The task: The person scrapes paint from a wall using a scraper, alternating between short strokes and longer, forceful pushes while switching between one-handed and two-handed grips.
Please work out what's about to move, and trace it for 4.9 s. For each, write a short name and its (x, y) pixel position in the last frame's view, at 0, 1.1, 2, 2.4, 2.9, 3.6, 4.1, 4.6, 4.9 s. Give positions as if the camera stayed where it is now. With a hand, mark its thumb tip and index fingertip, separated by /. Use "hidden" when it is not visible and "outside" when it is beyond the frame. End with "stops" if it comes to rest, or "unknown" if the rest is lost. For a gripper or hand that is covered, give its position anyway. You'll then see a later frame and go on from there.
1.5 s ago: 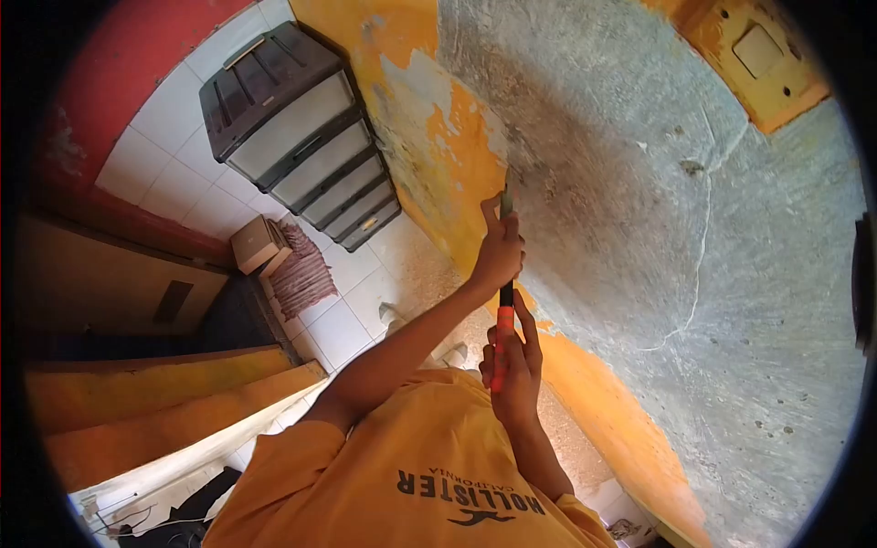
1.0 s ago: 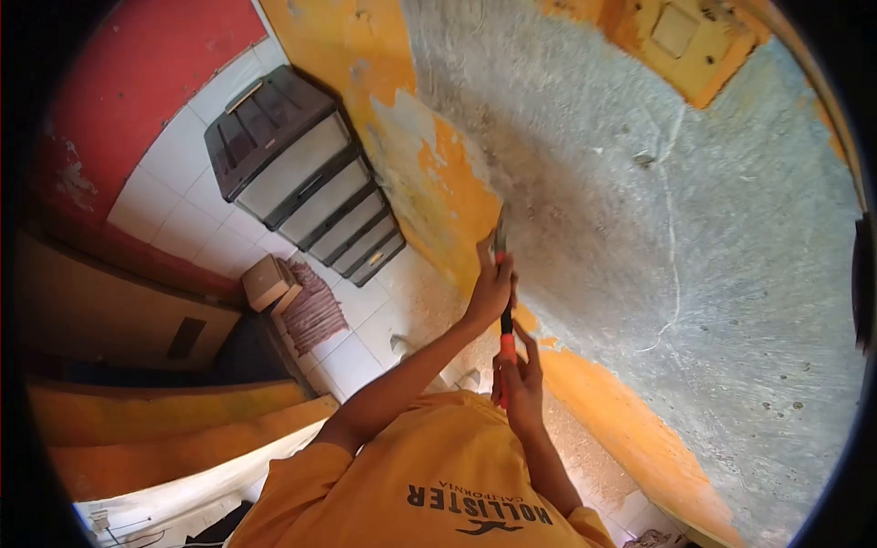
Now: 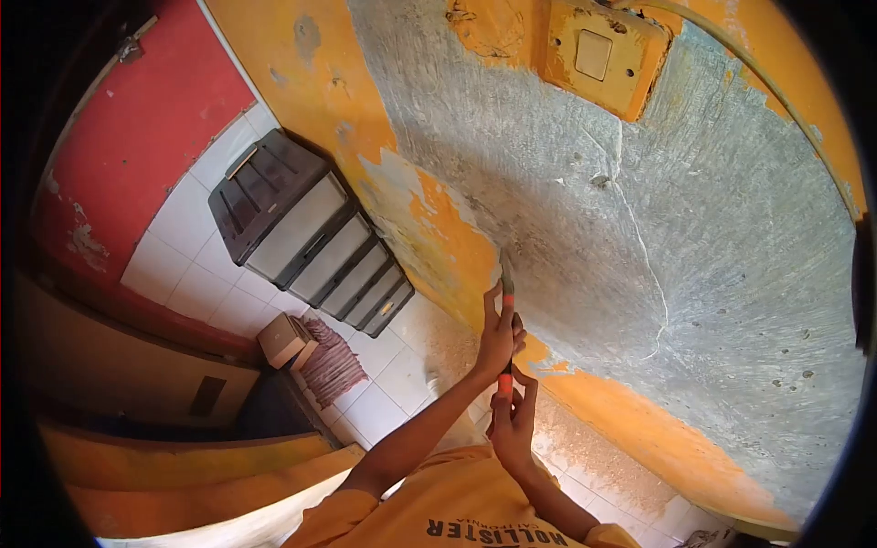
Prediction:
paint scraper with black and orange handle: (507, 345) (492, 345) (458, 280) (452, 266) (444, 269) (451, 285) (451, 280) (460, 280) (460, 284)
left hand: (513, 303)/(507, 286) (490, 301)/(488, 296) (508, 267)/(492, 267) (496, 239)/(487, 260) (501, 242)/(487, 264) (505, 248)/(491, 269) (515, 247)/(492, 268) (514, 256)/(494, 277) (517, 263)/(495, 282)
right hand: (503, 393)/(510, 371) (477, 436)/(483, 377) (394, 422)/(445, 358) (378, 322)/(432, 325) (349, 346)/(388, 341) (370, 365)/(401, 356) (371, 367)/(400, 379) (401, 336)/(432, 357) (396, 338)/(420, 359)

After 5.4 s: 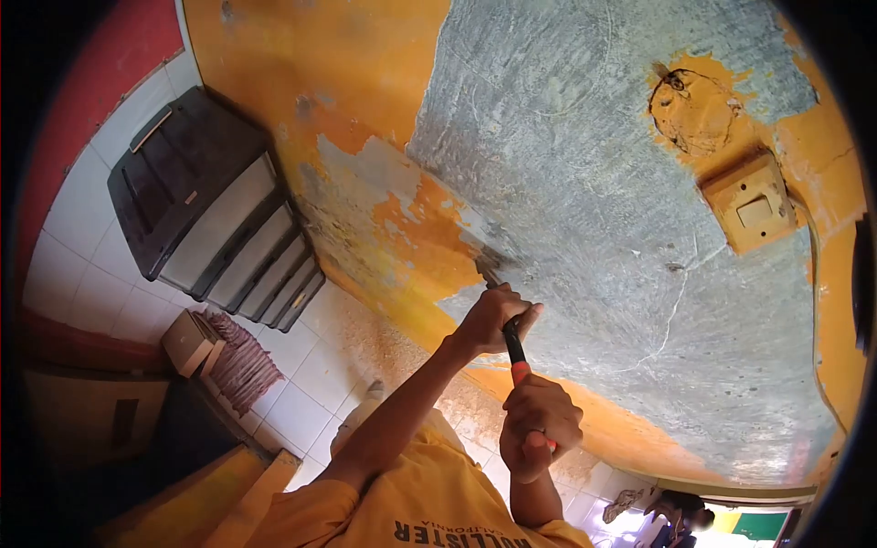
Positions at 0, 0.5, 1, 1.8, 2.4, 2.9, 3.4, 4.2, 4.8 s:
left hand: (542, 310)/(513, 325) (534, 301)/(511, 319) (548, 301)/(519, 322) (530, 304)/(506, 322) (531, 310)/(508, 327) (534, 305)/(513, 324) (520, 309)/(501, 325) (535, 303)/(514, 320) (527, 308)/(507, 324)
right hand: (536, 435)/(519, 434) (514, 433)/(505, 425) (508, 453)/(506, 446) (523, 422)/(509, 419) (516, 427)/(508, 424) (507, 430)/(501, 429) (498, 407)/(494, 411) (526, 434)/(514, 427) (512, 427)/(503, 422)

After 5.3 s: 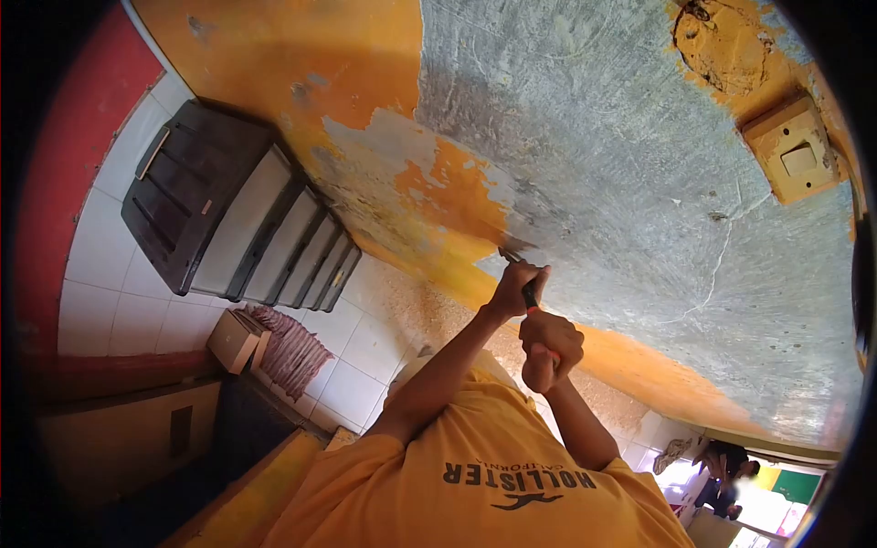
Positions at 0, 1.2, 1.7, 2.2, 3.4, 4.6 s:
paint scraper with black and orange handle: (529, 297) (576, 306) (562, 308) (541, 306) (536, 330) (542, 332)
left hand: (550, 272)/(533, 289) (591, 263)/(569, 281) (579, 252)/(558, 274) (554, 269)/(535, 279) (515, 271)/(527, 290) (529, 268)/(535, 288)
right hand: (536, 348)/(531, 353) (617, 408)/(598, 407) (562, 432)/(566, 425) (566, 382)/(555, 379) (545, 367)/(544, 340) (556, 371)/(551, 342)

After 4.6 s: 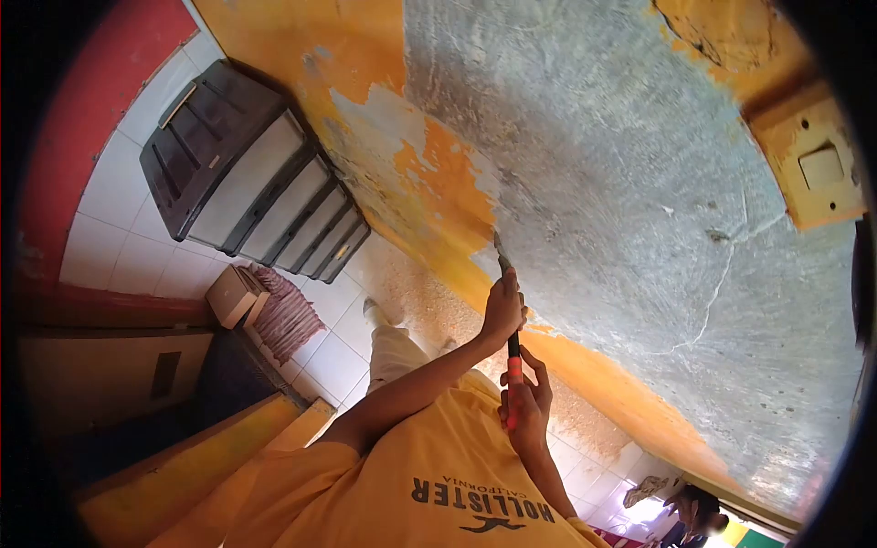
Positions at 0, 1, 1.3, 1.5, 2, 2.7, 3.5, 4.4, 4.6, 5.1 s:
paint scraper with black and orange handle: (513, 337) (525, 298) (500, 295) (510, 301) (491, 305) (491, 306) (497, 308) (484, 301) stops
left hand: (513, 268)/(517, 291) (538, 290)/(524, 285) (527, 264)/(515, 278) (537, 266)/(525, 282) (518, 272)/(507, 286) (514, 268)/(507, 280) (523, 275)/(514, 287) (517, 268)/(505, 280) (516, 266)/(507, 280) (513, 268)/(500, 281)
right hand: (516, 380)/(520, 350) (526, 351)/(533, 372) (481, 336)/(494, 355) (484, 348)/(495, 370) (463, 352)/(474, 368) (463, 347)/(475, 366) (458, 351)/(476, 369) (438, 339)/(458, 361) (433, 338)/(453, 360) (433, 330)/(453, 356)

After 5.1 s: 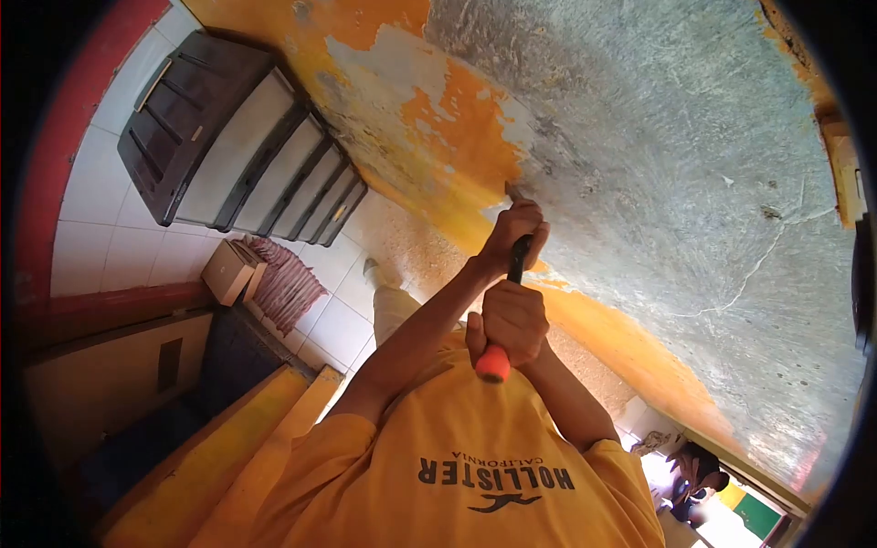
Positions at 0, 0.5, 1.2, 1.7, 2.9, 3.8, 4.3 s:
paint scraper with black and orange handle: (518, 262) (514, 256) (508, 254) (520, 257) (505, 250) stops
left hand: (542, 225)/(528, 239) (536, 227)/(521, 239) (530, 229)/(517, 240) (541, 224)/(530, 239) (527, 231)/(515, 242) (524, 222)/(517, 234) (526, 231)/(516, 234)
right hand: (471, 300)/(494, 327) (481, 296)/(500, 316) (477, 289)/(497, 305) (486, 296)/(507, 319) (478, 273)/(493, 293) (463, 282)/(480, 302) (466, 287)/(484, 306)

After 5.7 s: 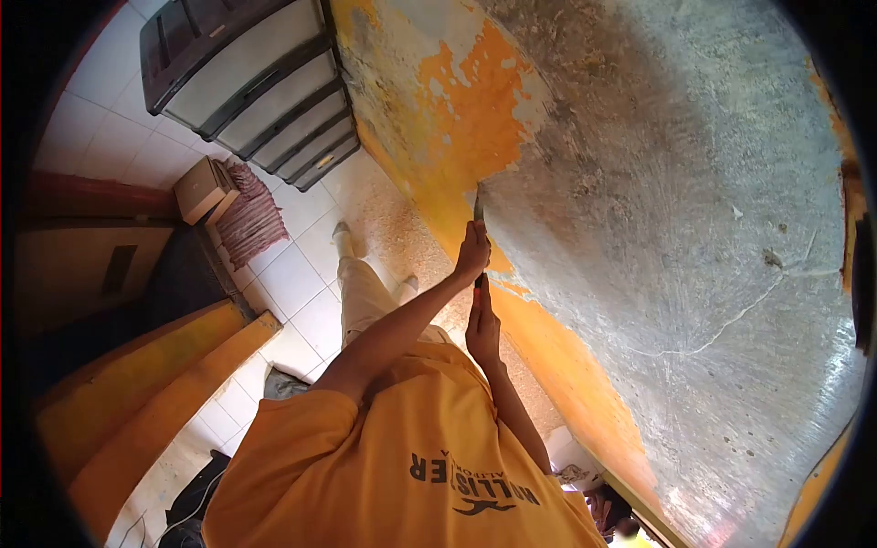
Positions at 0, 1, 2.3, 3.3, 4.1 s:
paint scraper with black and orange handle: (480, 253) (467, 255) (461, 252) (458, 249) (490, 276)
left hand: (482, 220)/(486, 233) (478, 222)/(472, 226) (473, 222)/(467, 227) (470, 221)/(463, 228) (509, 222)/(502, 234)
right hand: (477, 303)/(487, 276) (459, 293)/(468, 280) (449, 285)/(456, 277) (450, 287)/(456, 279) (481, 319)/(498, 289)

